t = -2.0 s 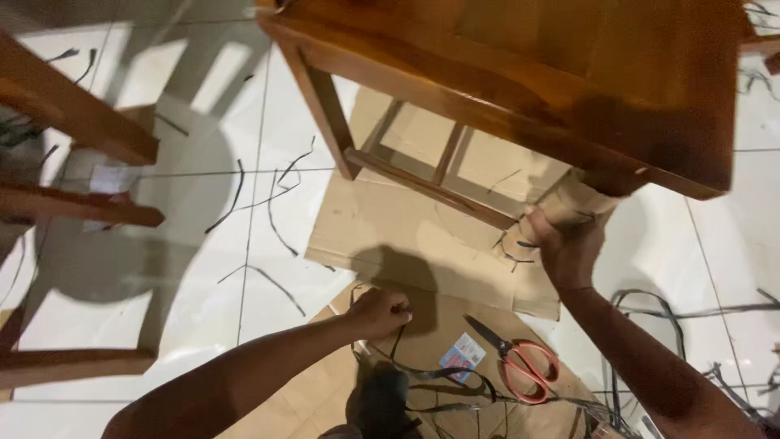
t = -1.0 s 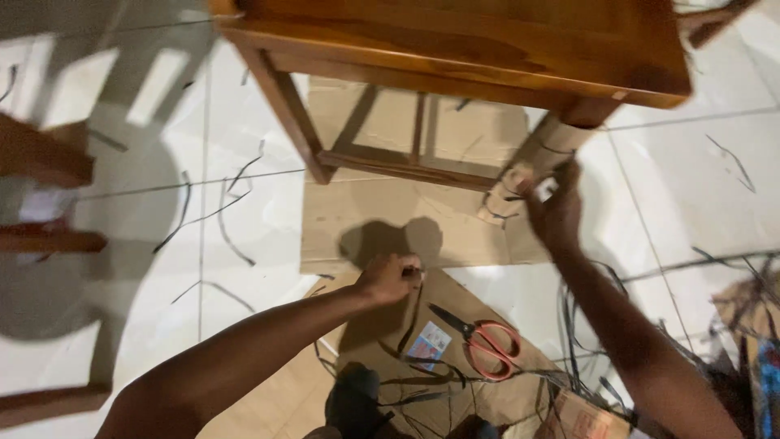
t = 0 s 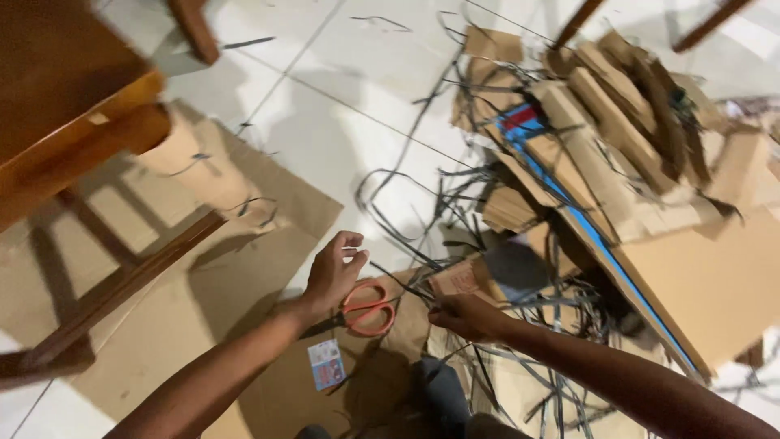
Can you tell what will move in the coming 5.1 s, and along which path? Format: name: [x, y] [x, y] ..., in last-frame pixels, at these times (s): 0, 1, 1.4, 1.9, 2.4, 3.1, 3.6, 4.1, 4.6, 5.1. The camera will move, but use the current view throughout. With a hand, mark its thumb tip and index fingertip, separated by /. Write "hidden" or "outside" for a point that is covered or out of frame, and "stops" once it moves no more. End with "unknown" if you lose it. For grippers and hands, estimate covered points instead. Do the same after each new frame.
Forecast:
folded cardboard strip with torn tab: [664, 104] [664, 104] [664, 104] [662, 134] [600, 174] [473, 205] [442, 204] [367, 245] [247, 305] [124, 322]
plain folded cardboard strip: [622, 128] [622, 128] [622, 128] [622, 128] [622, 128] [590, 159] [519, 183] [446, 200] [399, 189] [399, 189]
large flattened cardboard box with blue print: [676, 262] [697, 275] [648, 315] [431, 205] stops
black plastic strap: [420, 293] [464, 290] [481, 289] stops
left hand: [365, 254]/[361, 240] [528, 270]/[540, 257] [493, 299]/[503, 289] [490, 291]/[496, 284] [514, 262]/[515, 254] [460, 258]/[442, 235] [408, 244]/[414, 246] [329, 262]/[342, 270] [135, 342]/[185, 327] [52, 380]/[56, 376]
right hand: [430, 320]/[437, 319] [571, 324]/[572, 306] [514, 388]/[506, 376] [636, 230]/[648, 216] [546, 279]/[548, 255] [611, 234]/[649, 200] [525, 244]/[541, 229] [446, 242]/[449, 192] [347, 285]/[309, 262] [220, 289]/[182, 268]

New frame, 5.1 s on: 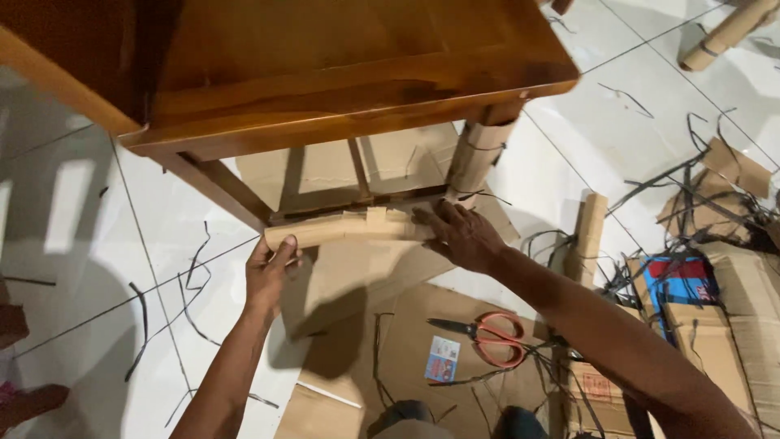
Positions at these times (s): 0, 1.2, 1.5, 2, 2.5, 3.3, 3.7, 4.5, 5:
folded cardboard strip with torn tab: [360, 227] [355, 202] [357, 203] [358, 204] [359, 207] [362, 207] [374, 215] stops
left hand: [292, 238]/[290, 236] [304, 241]/[259, 228] [308, 240]/[266, 225] [349, 236]/[312, 205] [344, 226]/[334, 220] [348, 223]/[334, 227] [355, 227]/[349, 232] [359, 230]/[346, 191] [341, 307]/[333, 293]
right hand: [426, 244]/[415, 212] [421, 206]/[416, 183] [416, 205]/[415, 194] [419, 204]/[411, 179] [417, 205]/[409, 189] [414, 202]/[417, 198] [425, 206]/[428, 200] [421, 218]/[413, 177] [378, 272]/[366, 252]

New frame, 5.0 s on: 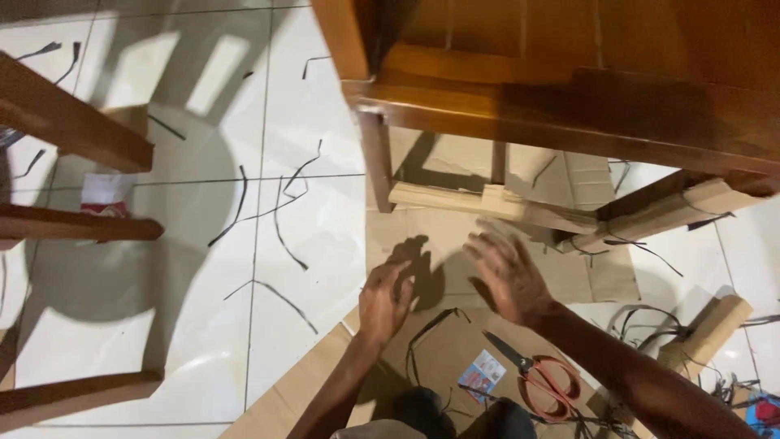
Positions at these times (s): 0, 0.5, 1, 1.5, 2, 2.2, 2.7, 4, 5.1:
long black plastic strap: [411, 348] [421, 333] [456, 338] [473, 305] [535, 295] [547, 294] [590, 309] [526, 316] [515, 244]
left hand: [412, 278]/[409, 261] [426, 338]/[417, 324] [446, 295]/[440, 296] [453, 268]/[448, 270] [475, 216]/[471, 220] [492, 199]/[489, 205] [582, 300]/[581, 295] [531, 232]/[551, 213] [559, 211]/[543, 208]
right hand: [467, 265]/[466, 240] [480, 301]/[482, 295] [479, 299]/[480, 303] [488, 343]/[486, 347] [586, 377]/[584, 380] [618, 376]/[610, 375] [596, 282]/[591, 280] [536, 337]/[526, 294] [532, 237]/[533, 233]

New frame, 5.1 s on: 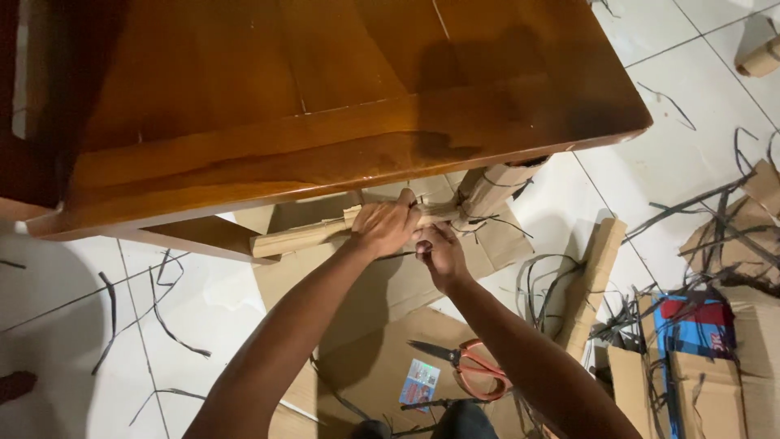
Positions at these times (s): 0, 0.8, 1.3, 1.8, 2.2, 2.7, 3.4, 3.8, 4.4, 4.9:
long black plastic strap: [396, 255] [392, 256] [391, 297] [377, 288] [376, 288] [378, 295] [396, 302] [399, 309] [395, 306] [371, 279]
left hand: [419, 211]/[409, 210] [424, 206]/[426, 207] [416, 190]/[419, 200] [423, 240]/[426, 206] [421, 220]/[426, 216] [417, 211]/[421, 206] [421, 218]/[422, 213] [422, 223]/[424, 219] [415, 232]/[420, 224] [415, 220]/[422, 219]
right hand: [421, 234]/[421, 228] [425, 230]/[427, 228] [426, 233]/[425, 229] [422, 247]/[422, 230] [423, 224]/[419, 227] [419, 236]/[416, 238] [422, 234]/[419, 238] [423, 233]/[432, 225] [434, 232]/[436, 235] [428, 238]/[429, 233]

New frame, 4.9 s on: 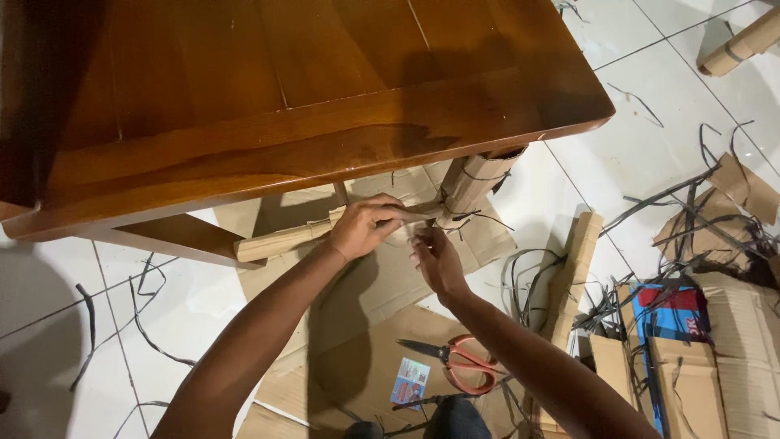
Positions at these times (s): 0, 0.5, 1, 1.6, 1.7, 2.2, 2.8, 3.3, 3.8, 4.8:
long black plastic strap: [360, 280] [341, 277] [379, 293] [369, 281] [370, 280] [363, 286] [349, 293] [362, 288] [366, 301] [373, 313]
left hand: [401, 220]/[407, 219] [396, 212]/[402, 212] [404, 223]/[405, 215] [400, 236]/[396, 234] [400, 239]/[394, 235] [400, 235]/[396, 236] [406, 229]/[405, 233] [403, 229]/[409, 226] [405, 233]/[405, 222] [400, 198]/[398, 194]
right hand: [414, 238]/[416, 233] [382, 248]/[382, 230] [409, 243]/[411, 234] [411, 232]/[416, 235] [412, 233]/[415, 236] [420, 232]/[421, 236] [414, 239]/[412, 238] [407, 234]/[406, 235] [411, 236]/[412, 234] [397, 256]/[398, 262]

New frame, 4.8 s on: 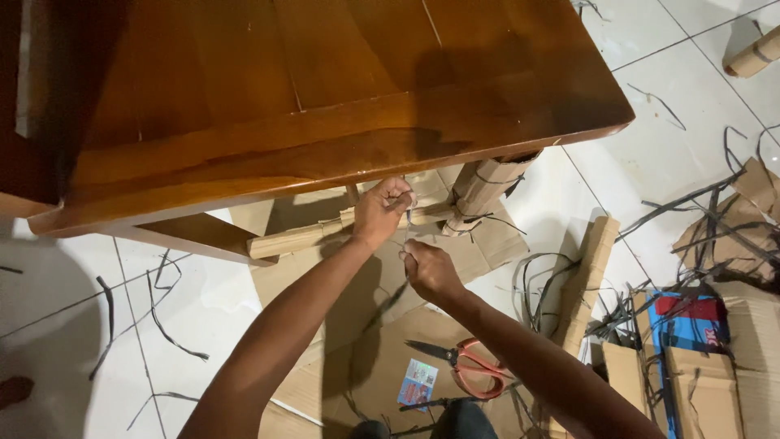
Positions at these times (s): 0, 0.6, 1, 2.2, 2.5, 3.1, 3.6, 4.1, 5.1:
long black plastic strap: [380, 311] [375, 287] [351, 303] [374, 299] [359, 284] [360, 289] [356, 298] [357, 300] [387, 303]
left hand: [410, 198]/[408, 193] [417, 197]/[416, 194] [401, 223]/[402, 211] [406, 205]/[409, 201] [404, 199]/[402, 207] [405, 194]/[413, 183] [404, 189]/[417, 182] [387, 199]/[403, 183] [421, 230]/[432, 211]
right hand: [406, 255]/[406, 261] [418, 228]/[425, 228] [411, 211]/[416, 213] [422, 212]/[415, 220] [417, 213]/[415, 228] [413, 225]/[416, 228] [414, 230]/[420, 242] [420, 228]/[418, 228] [413, 233]/[412, 235]

